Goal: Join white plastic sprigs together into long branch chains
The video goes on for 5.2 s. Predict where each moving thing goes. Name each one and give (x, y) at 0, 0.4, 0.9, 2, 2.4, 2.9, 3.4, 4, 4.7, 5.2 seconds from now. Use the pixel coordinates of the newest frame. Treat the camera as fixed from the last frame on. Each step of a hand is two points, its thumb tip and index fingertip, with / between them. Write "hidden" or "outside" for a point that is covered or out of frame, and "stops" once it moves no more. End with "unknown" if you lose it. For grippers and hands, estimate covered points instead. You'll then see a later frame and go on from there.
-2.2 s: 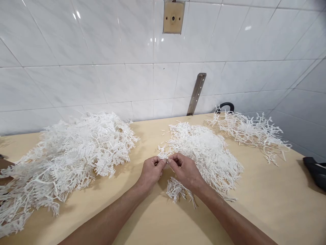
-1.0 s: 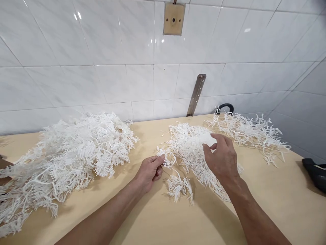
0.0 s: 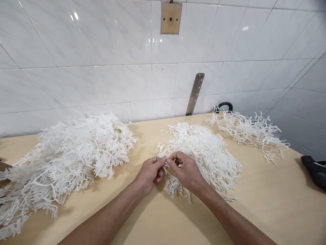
white plastic branching sprig: (171, 175) (171, 175) (171, 177) (169, 178) (169, 180) (169, 183) (169, 176) (169, 178) (166, 180) (166, 183)
right hand: (168, 160)/(169, 164) (170, 161)/(169, 164) (170, 163)/(169, 167) (169, 163)/(167, 163) (168, 164)/(167, 167) (168, 163)/(169, 167) (171, 164)/(172, 168) (168, 161)/(169, 160) (165, 163)/(164, 168) (167, 168)/(166, 170)

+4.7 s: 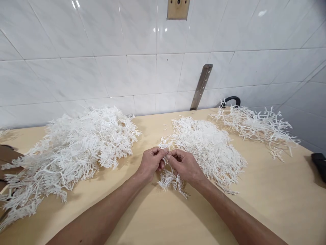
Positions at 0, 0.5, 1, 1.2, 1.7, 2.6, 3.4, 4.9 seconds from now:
white plastic branching sprig: (169, 172) (169, 175) (169, 175) (169, 175) (169, 175) (173, 166) (170, 171) (168, 169)
right hand: (168, 156)/(167, 161) (170, 160)/(168, 163) (169, 159)/(169, 164) (169, 159)/(168, 163) (170, 158)/(171, 166) (191, 142)/(190, 141) (170, 158)/(167, 161) (172, 156)/(172, 155)

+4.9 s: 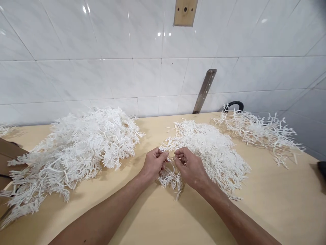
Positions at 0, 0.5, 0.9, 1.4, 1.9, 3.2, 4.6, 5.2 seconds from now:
white plastic branching sprig: (171, 171) (169, 173) (168, 173) (168, 175) (169, 170) (170, 175) (157, 175) (158, 176)
right hand: (175, 158)/(175, 158) (172, 161)/(169, 161) (172, 160)/(171, 162) (171, 162)/(171, 167) (182, 153)/(183, 155) (178, 152)/(178, 156) (171, 160)/(171, 159) (169, 161)/(169, 162)

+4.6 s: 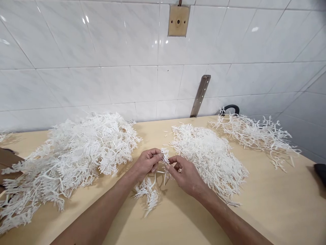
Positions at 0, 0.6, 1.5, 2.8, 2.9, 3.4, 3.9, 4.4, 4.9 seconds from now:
white plastic branching sprig: (154, 181) (155, 182) (155, 183) (160, 190) (160, 190) (161, 189) (162, 190) (165, 190) (165, 190)
left hand: (166, 155)/(162, 159) (171, 156)/(168, 162) (170, 157)/(164, 163) (173, 163)/(168, 167) (174, 163)/(169, 167) (174, 163)/(170, 169) (175, 164)/(169, 169) (176, 163)/(172, 168) (174, 160)/(169, 166)
right hand: (168, 165)/(168, 164) (166, 166)/(166, 168) (168, 166)/(169, 166) (173, 161)/(172, 166) (173, 161)/(173, 166) (176, 162)/(175, 165) (176, 161)/(176, 166) (199, 148)/(198, 146) (176, 160)/(175, 161)

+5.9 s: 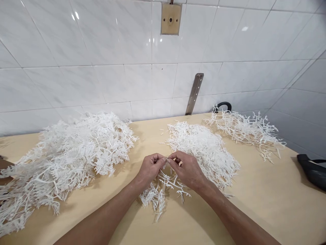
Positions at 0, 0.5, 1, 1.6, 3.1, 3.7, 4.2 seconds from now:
right hand: (170, 159)/(169, 162) (170, 160)/(171, 164) (172, 161)/(172, 165) (195, 144)/(194, 142) (175, 158)/(174, 163) (181, 150)/(180, 149) (170, 160)/(168, 162)

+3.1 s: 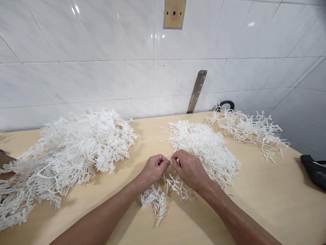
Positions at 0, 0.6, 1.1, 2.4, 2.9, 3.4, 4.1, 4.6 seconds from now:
left hand: (173, 161)/(168, 167) (172, 158)/(168, 162) stops
right hand: (175, 157)/(174, 161) (182, 149)/(181, 147) (170, 159)/(169, 160) (172, 162)/(171, 166) (194, 144)/(193, 145) (170, 157)/(168, 159) (170, 162)/(170, 165) (168, 162)/(170, 167)

